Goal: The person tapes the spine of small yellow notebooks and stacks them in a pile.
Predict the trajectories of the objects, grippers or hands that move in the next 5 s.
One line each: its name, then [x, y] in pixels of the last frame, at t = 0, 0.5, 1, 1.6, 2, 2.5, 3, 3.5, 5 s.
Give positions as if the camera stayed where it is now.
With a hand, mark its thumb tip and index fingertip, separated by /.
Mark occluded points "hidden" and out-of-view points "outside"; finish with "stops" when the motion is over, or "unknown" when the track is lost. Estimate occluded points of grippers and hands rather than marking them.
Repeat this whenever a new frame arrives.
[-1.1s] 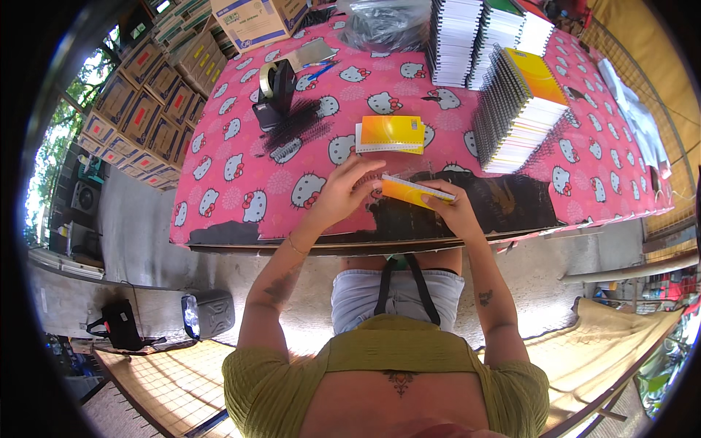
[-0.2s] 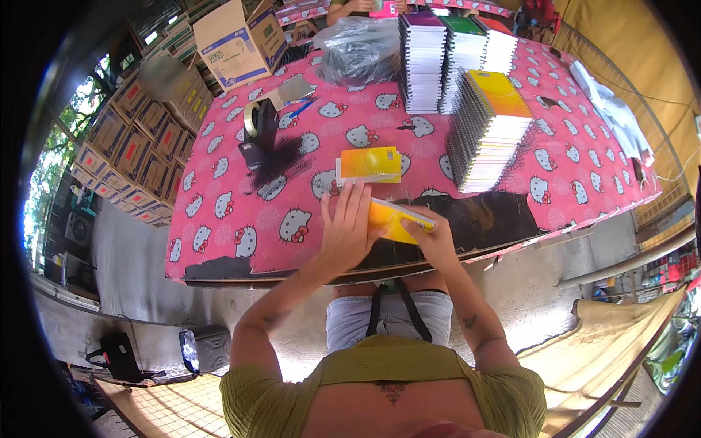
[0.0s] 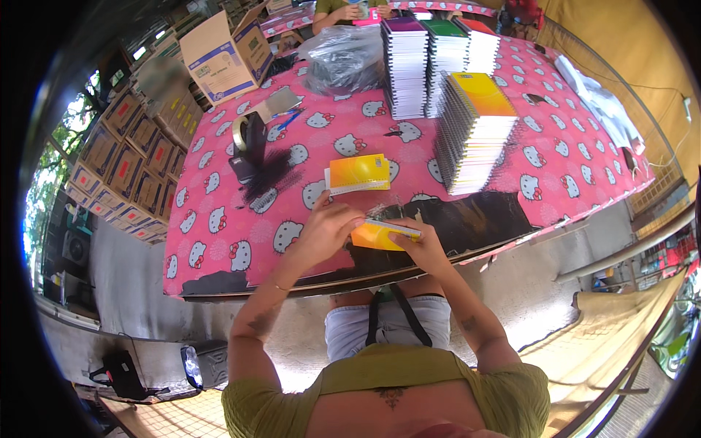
small yellow notebook: [383, 234] [372, 235] [368, 234] [393, 238] [389, 238] [374, 233] [392, 236] [398, 241] [481, 89]
left hand: [357, 227]/[359, 219] [350, 222]/[349, 215] [353, 226]/[346, 195] [392, 258]/[370, 212] [397, 267]/[380, 221] [403, 285]/[397, 245] [395, 239]/[395, 225] [397, 238]/[398, 228] [356, 192]/[362, 183]
right hand: [392, 237]/[387, 225] [383, 239]/[378, 223] [380, 238]/[376, 221] [386, 240]/[383, 225] [386, 241]/[381, 229] [390, 241]/[384, 227] [398, 242]/[395, 226] [414, 232]/[416, 228] [474, 207]/[476, 190]

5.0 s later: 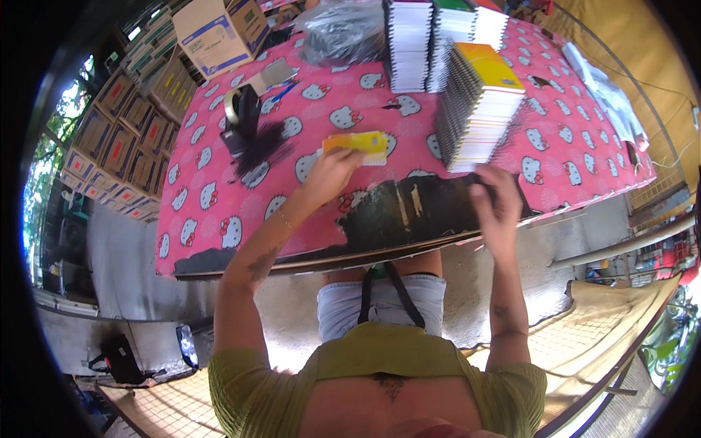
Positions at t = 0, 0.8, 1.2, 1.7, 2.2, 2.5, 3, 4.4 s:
small yellow notebook: [356, 143] [361, 146] [381, 207] [379, 197] [385, 202] stops
black spiral binding coil: hidden hidden hidden hidden [270, 147] [292, 155] [336, 193] [346, 191]
left hand: [352, 166]/[359, 156] [358, 151]/[354, 143] [379, 200]/[376, 178] [370, 203]/[367, 178] [284, 151]/[280, 145] [303, 160]/[303, 154] [339, 196]/[339, 193] [353, 196]/[356, 182]
right hand: [475, 187]/[479, 169] [411, 201]/[421, 173] [394, 208]/[400, 184] [392, 203]/[400, 180] [394, 208]/[393, 198] stops

